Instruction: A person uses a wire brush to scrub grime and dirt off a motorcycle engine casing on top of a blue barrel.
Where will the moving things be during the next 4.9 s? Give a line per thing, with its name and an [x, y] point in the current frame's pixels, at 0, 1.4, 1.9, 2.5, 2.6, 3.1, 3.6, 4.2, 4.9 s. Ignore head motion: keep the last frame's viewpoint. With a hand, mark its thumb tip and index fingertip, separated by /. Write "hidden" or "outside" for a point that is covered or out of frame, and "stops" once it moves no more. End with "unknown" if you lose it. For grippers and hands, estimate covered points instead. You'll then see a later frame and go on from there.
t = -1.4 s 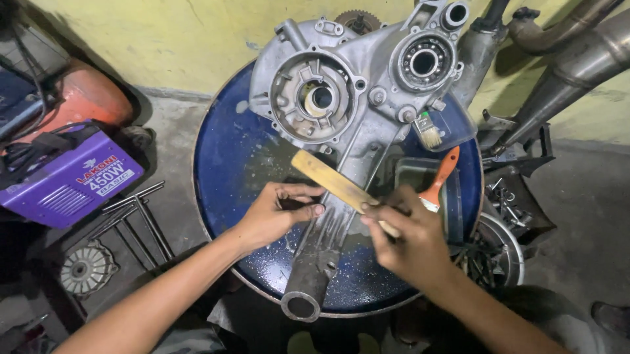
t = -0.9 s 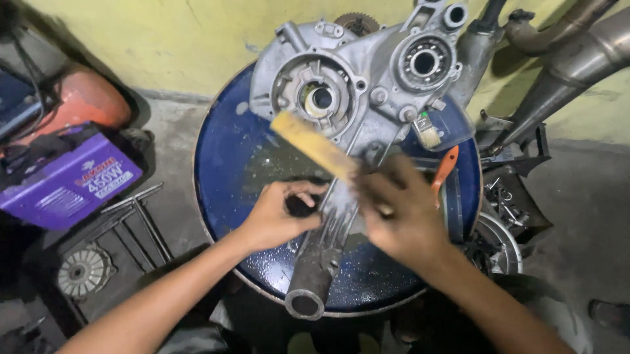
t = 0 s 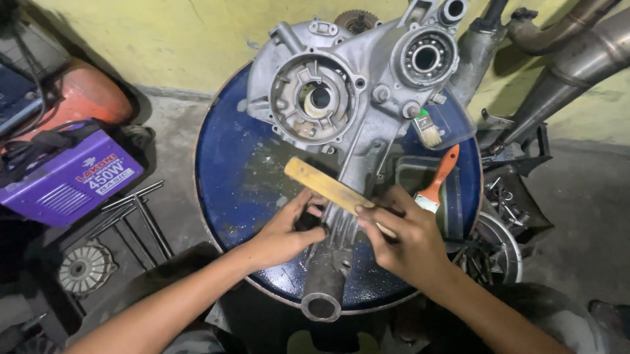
wooden-handled wire brush: [341, 195] [342, 179] [384, 205] [344, 176] [340, 175] [354, 172] [387, 187] [372, 207] [341, 234]
left hand: [326, 234]/[326, 195] [326, 216]/[328, 219] [337, 198]/[324, 200] [344, 207]/[332, 211] [352, 209]/[336, 208] [362, 232]/[351, 208] [336, 230]/[341, 214] [306, 196]/[310, 190] [276, 204]/[297, 181]
right hand: [362, 218]/[354, 214] [363, 198]/[364, 200] [411, 235]/[413, 221] [366, 196]/[363, 201] [363, 197]/[365, 202] [378, 198]/[379, 196] [414, 210]/[408, 204] [396, 241]/[394, 231] [369, 263]/[368, 257]

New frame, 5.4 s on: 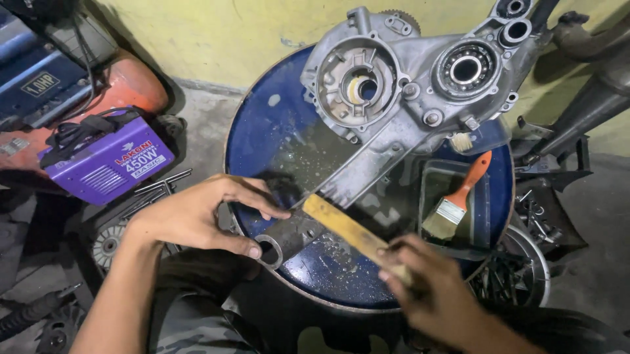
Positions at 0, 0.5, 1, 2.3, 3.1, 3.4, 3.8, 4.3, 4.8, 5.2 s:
wooden-handled wire brush: [358, 237] [392, 230] [380, 237] [366, 243] [362, 266] [353, 268] [365, 273] [374, 267] [419, 256] [364, 273]
left hand: [263, 258]/[291, 222] [275, 260]/[300, 223] [277, 269]/[302, 218] [297, 255]/[286, 230] [266, 270]/[273, 234] [264, 248]/[277, 233] [296, 253]/[276, 238] [280, 268]/[283, 240] [287, 265]/[294, 247] [285, 279]/[301, 245]
right hand: [382, 275]/[384, 268] [420, 274]/[407, 247] [395, 282]/[400, 270] [384, 282]/[392, 269] [413, 273]/[390, 266] [395, 276]/[381, 266] [409, 280]/[396, 267] [419, 277]/[405, 262] [452, 263]/[440, 248] [414, 275]/[402, 255]

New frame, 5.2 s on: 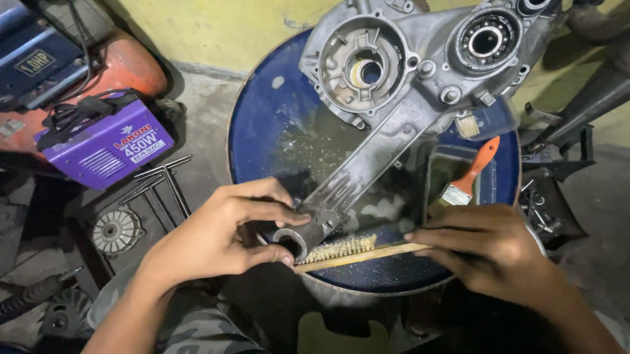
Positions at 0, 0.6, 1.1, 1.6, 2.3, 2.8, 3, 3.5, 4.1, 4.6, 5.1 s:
wooden-handled wire brush: [372, 253] [367, 246] [335, 256] [361, 245] [346, 250] [380, 238] [368, 247] [378, 216] [333, 252] [331, 253] [358, 234]
left hand: [294, 257]/[310, 224] [299, 261]/[312, 223] [302, 260]/[317, 226] [299, 264]/[322, 224] [298, 262]/[319, 227] [300, 265]/[322, 226] [299, 263]/[321, 226] [307, 264]/[302, 227] [311, 261]/[280, 238] [311, 258]/[283, 236] [312, 263]/[283, 240]
right hand: [423, 255]/[412, 234] [410, 240]/[404, 225] [365, 251]/[354, 238] [399, 238]/[391, 226] [389, 238]/[373, 239] [420, 232]/[407, 220] [410, 238]/[398, 231] [412, 252]/[401, 223] [351, 326]/[357, 269] [349, 335]/[347, 279] [375, 288]/[368, 243]

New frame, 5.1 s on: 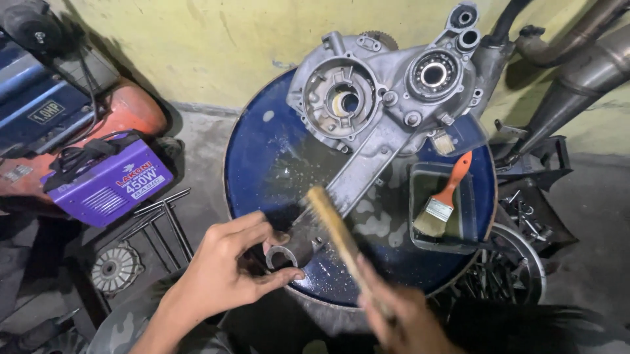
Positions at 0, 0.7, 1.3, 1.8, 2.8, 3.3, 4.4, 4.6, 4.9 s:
wooden-handled wire brush: [348, 250] [386, 211] [389, 241] [375, 256] [408, 204] [383, 217] [378, 195] [372, 188] [390, 198]
left hand: [303, 275]/[275, 255] [299, 270]/[276, 251] [308, 271]/[291, 245] [309, 268]/[297, 239] [308, 265]/[294, 242] stops
right hand: [368, 301]/[359, 258] [416, 263]/[402, 226] [412, 288]/[406, 263] [403, 302]/[396, 273] [435, 250]/[428, 221] [417, 247]/[402, 221] [375, 209]/[377, 187] [367, 187]/[375, 175] [393, 201]/[394, 193]

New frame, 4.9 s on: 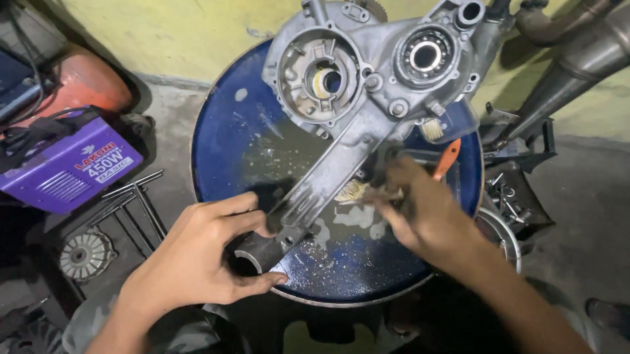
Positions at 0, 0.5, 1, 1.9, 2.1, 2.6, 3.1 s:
wooden-handled wire brush: [372, 194] [382, 197] [377, 201] [380, 201] [394, 198] [393, 236] [365, 225]
right hand: [375, 198]/[376, 189] [372, 217]/[386, 208] [375, 220]/[396, 216] [385, 218]/[404, 208] [391, 211]/[421, 194] [420, 267]/[412, 254] [354, 254]/[364, 211]

